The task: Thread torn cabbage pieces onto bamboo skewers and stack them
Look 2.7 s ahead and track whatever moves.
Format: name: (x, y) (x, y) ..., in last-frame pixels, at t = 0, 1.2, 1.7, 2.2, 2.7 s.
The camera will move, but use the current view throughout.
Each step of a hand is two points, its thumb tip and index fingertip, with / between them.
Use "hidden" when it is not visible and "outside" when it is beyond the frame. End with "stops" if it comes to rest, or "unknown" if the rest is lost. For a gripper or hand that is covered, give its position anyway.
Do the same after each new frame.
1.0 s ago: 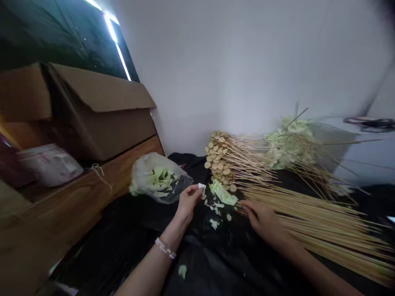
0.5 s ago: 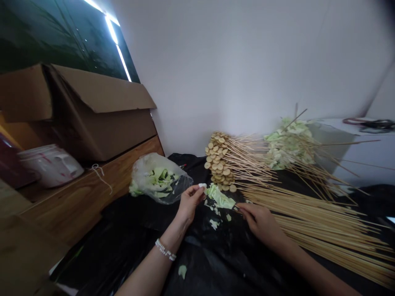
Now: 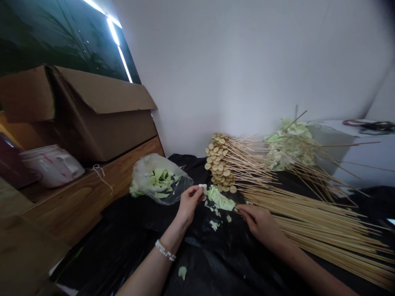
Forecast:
bamboo skewer with cabbage: (233, 207) (245, 170) (341, 89) (307, 125) hidden
right hand: (242, 211)/(234, 210) (266, 182)/(260, 180) (347, 111)/(340, 106) (318, 131)/(315, 126) (242, 201)/(231, 198)

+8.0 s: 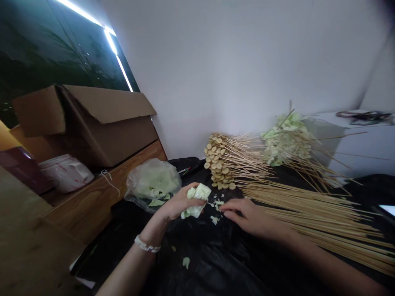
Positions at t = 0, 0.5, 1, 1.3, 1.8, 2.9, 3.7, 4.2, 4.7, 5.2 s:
handful of cabbage leaves: (196, 201) (221, 207) (218, 206) (221, 201) (226, 209) (227, 212) (227, 204) hidden hidden hidden
square light green cabbage piece: hidden hidden hidden hidden hidden hidden hidden (237, 201) (230, 207) (230, 207)
left hand: (207, 203)/(207, 190) (227, 220)/(224, 191) (219, 204)/(218, 193) (210, 192)/(212, 186) (226, 207)/(224, 203) (234, 214)/(232, 214) (219, 196)/(219, 195) (232, 217)/(235, 217) (229, 209)/(226, 204) (228, 208)/(223, 206)
right hand: (225, 215)/(218, 215) (250, 200)/(245, 201) (229, 220)/(226, 208) (235, 204)/(233, 204) (229, 215)/(227, 205) (231, 217)/(232, 225) (233, 201)/(232, 209) (239, 197)/(230, 192) (228, 216)/(225, 198) (234, 204)/(227, 198)

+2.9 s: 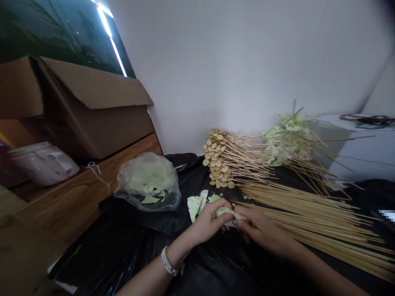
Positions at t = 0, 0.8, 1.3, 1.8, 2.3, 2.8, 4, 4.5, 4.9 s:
bamboo skewer with cabbage: hidden hidden hidden hidden hidden hidden (240, 195) (234, 198) (233, 200)
handful of cabbage leaves: (228, 214) (229, 205) hidden hidden hidden hidden hidden hidden hidden
square pale cabbage piece: hidden hidden hidden hidden hidden hidden (216, 194) (209, 190) (209, 189)
green cabbage piece: hidden hidden hidden hidden hidden (223, 206) (218, 216) stops
square light green cabbage piece: hidden hidden (238, 201) (230, 207) (231, 208) (237, 204) (220, 239) stops
left hand: (236, 216)/(232, 216) (221, 196)/(220, 196) (233, 219)/(235, 219) (230, 211)/(226, 205) (229, 210)/(224, 207) (219, 207)/(218, 202) (217, 194)/(214, 189) (210, 191)/(207, 191) (209, 191)/(207, 191)
right hand: (233, 219)/(233, 228) (237, 203)/(234, 211) (242, 198)/(231, 193) (229, 219)/(225, 198) (237, 206)/(227, 199) (241, 200)/(236, 199) (255, 200)/(250, 201) (248, 205)/(240, 200) (246, 208)/(237, 202)

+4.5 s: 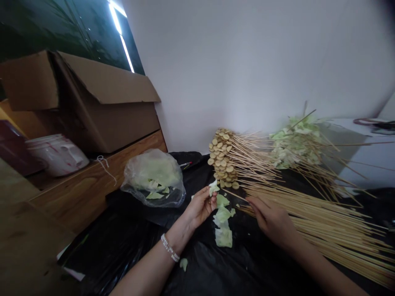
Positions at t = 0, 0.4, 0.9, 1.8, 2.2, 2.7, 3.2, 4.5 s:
square pale cabbage piece: (214, 188) (214, 187) (216, 190) (242, 197) (241, 197) (240, 199) (238, 201) (240, 198)
green cabbage piece: (223, 214) (223, 214) (223, 214) (223, 214) (225, 209) (218, 187) (218, 193) (232, 192)
left hand: (215, 190)/(212, 190) (214, 190)/(211, 189) (217, 192)/(215, 191) (230, 211)/(222, 205) (228, 215)/(227, 207) (214, 188)/(217, 188) (216, 187)/(220, 188) (226, 212)/(222, 208)

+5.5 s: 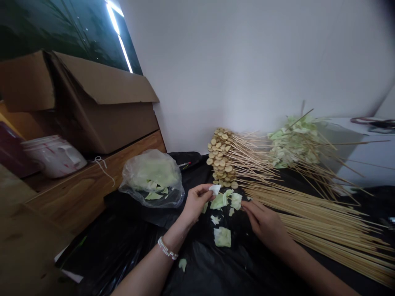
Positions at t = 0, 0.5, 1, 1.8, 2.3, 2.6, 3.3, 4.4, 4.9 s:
bamboo skewer with cabbage: (239, 202) (240, 203) (241, 202) (242, 202) (243, 204) (242, 204) (242, 205) (245, 197) (245, 197)
square pale cabbage piece: (236, 201) (237, 201) (239, 200) (240, 200) (240, 203) (240, 204) (240, 205) (244, 195) (243, 196)
green cabbage piece: (228, 195) (229, 195) (232, 193) (232, 193) (233, 195) (233, 196) (234, 196) (236, 189) (237, 188)
whitish cabbage piece: (215, 189) (219, 189) (223, 189) (224, 191) (225, 192) (226, 193) (227, 196) (231, 190) (231, 190)
square light green cabbage piece: (222, 237) (222, 237) (222, 237) (222, 237) (222, 237) (222, 237) (222, 237) (222, 237) (220, 219)
left hand: (217, 191)/(215, 187) (220, 193)/(219, 188) (222, 195)/(223, 188) (223, 197)/(226, 189) (223, 198)/(226, 190) (224, 198)/(227, 190) (226, 201)/(229, 191) (228, 242)/(224, 229) (226, 217)/(229, 211)
right hand: (247, 209)/(238, 204) (247, 210)/(238, 205) (248, 210)/(239, 207) (248, 210)/(241, 211) (247, 210)/(242, 215) (247, 211)/(243, 215) (248, 211)/(244, 216) (251, 205)/(244, 203) (251, 205)/(245, 203)

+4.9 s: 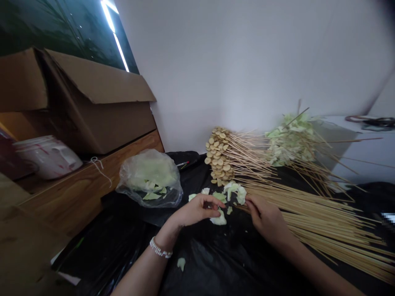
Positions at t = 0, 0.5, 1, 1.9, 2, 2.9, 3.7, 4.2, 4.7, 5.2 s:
bamboo skewer with cabbage: (243, 196) (238, 202) (238, 203) (239, 206) (238, 205) (232, 202) (233, 201) (231, 203) (231, 206) (233, 200)
square pale cabbage piece: (241, 195) (236, 200) (236, 201) (235, 204) (234, 203) (222, 194) (222, 192) (219, 194) (219, 196) (222, 191)
green cabbage piece: (235, 187) (229, 194) (229, 195) hidden hidden hidden hidden hidden hidden hidden
whitish cabbage piece: (228, 189) (223, 195) (224, 197) hidden hidden hidden hidden hidden hidden hidden
square light green cabbage piece: (218, 218) (212, 191) (215, 190) (220, 193) (219, 192) (206, 181) (208, 179) (204, 182) (203, 182) (208, 180)
left hand: (224, 217)/(227, 210) (210, 188)/(206, 186) (216, 192)/(215, 186) (222, 198)/(220, 190) (221, 196)/(219, 189) (213, 189)/(218, 187) (210, 185)/(219, 182) (207, 186)/(216, 183) (208, 189)/(217, 187) (196, 177)/(202, 177)
right hand: (248, 203)/(242, 202) (244, 209)/(237, 208) (244, 209)/(236, 208) (243, 209)/(242, 217) (242, 208)/(239, 213) (240, 209)/(234, 213) (241, 209)/(234, 208) (240, 212)/(231, 208) (239, 212)/(241, 226) (242, 208)/(238, 214)

